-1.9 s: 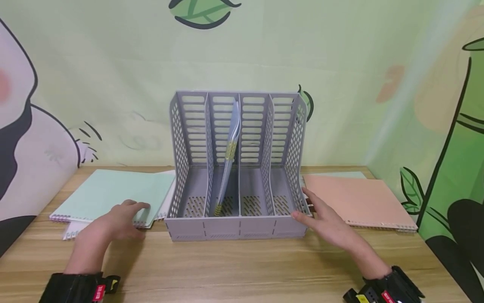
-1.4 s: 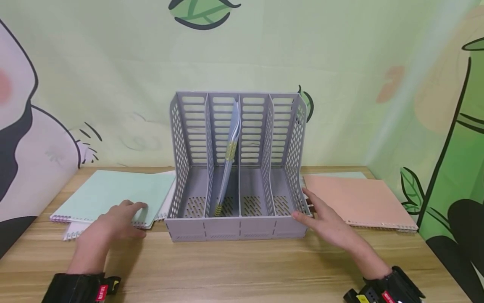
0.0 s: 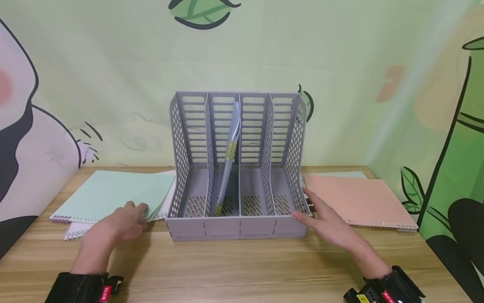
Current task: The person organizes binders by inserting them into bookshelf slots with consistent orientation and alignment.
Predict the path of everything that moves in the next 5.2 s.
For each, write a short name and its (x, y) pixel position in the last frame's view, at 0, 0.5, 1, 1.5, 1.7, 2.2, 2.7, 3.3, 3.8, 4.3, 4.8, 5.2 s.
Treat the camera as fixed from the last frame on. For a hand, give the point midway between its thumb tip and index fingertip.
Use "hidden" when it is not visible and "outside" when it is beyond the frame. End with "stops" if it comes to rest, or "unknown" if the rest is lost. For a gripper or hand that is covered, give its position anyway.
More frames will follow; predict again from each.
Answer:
mint green spiral notebook: (113, 196) (112, 195) (112, 195) (110, 194) (110, 194) (109, 192) (106, 186) (107, 183) (109, 181) (115, 178) (125, 172) (128, 170)
left hand: (152, 210) (152, 206) (150, 204) (148, 202) (146, 202) (143, 199) (139, 193) (139, 191) (135, 184) (134, 177) (134, 171) (136, 169)

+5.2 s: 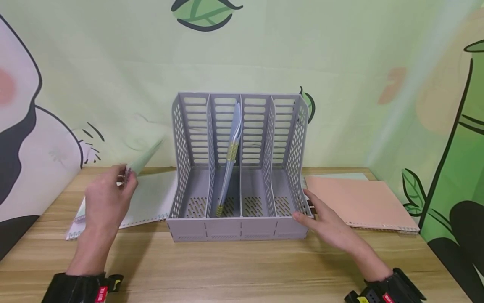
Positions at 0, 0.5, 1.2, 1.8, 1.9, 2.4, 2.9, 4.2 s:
left hand: (137, 169) (138, 168) (135, 162) (131, 158) (131, 158) (128, 156) (125, 154) (113, 152)

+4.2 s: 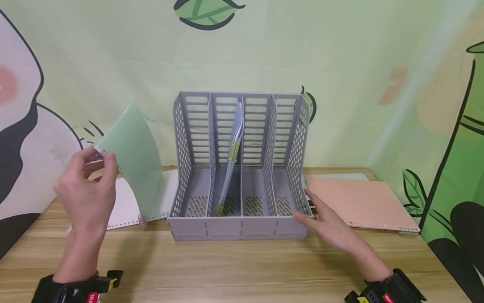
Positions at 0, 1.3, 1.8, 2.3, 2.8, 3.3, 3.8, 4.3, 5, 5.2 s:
left hand: (114, 151) (109, 151) (112, 152) (116, 155) (115, 157) (119, 163) (117, 163) (116, 161) stops

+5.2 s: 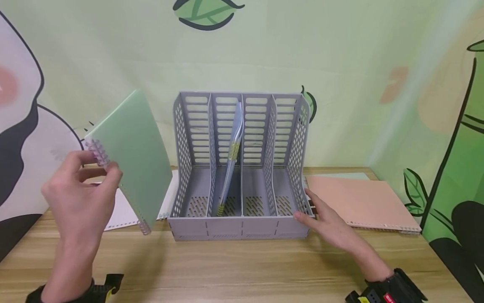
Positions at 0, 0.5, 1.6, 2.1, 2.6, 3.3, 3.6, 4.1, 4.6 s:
mint green spiral notebook: (134, 160) (138, 157) (131, 153) hidden hidden (152, 151) (159, 149) (175, 148) (188, 147)

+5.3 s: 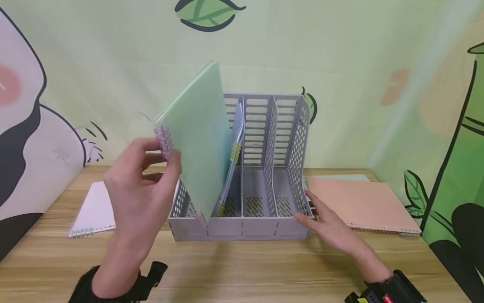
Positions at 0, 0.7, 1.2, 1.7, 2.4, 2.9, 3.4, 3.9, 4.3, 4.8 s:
mint green spiral notebook: (200, 141) (201, 141) (200, 138) (202, 138) (206, 143) (208, 144) (211, 142) (213, 140) (214, 141) (219, 148)
left hand: (176, 148) (179, 143) (179, 138) (182, 140) (188, 145) (192, 146) (194, 140) (197, 137) (199, 138) (207, 144)

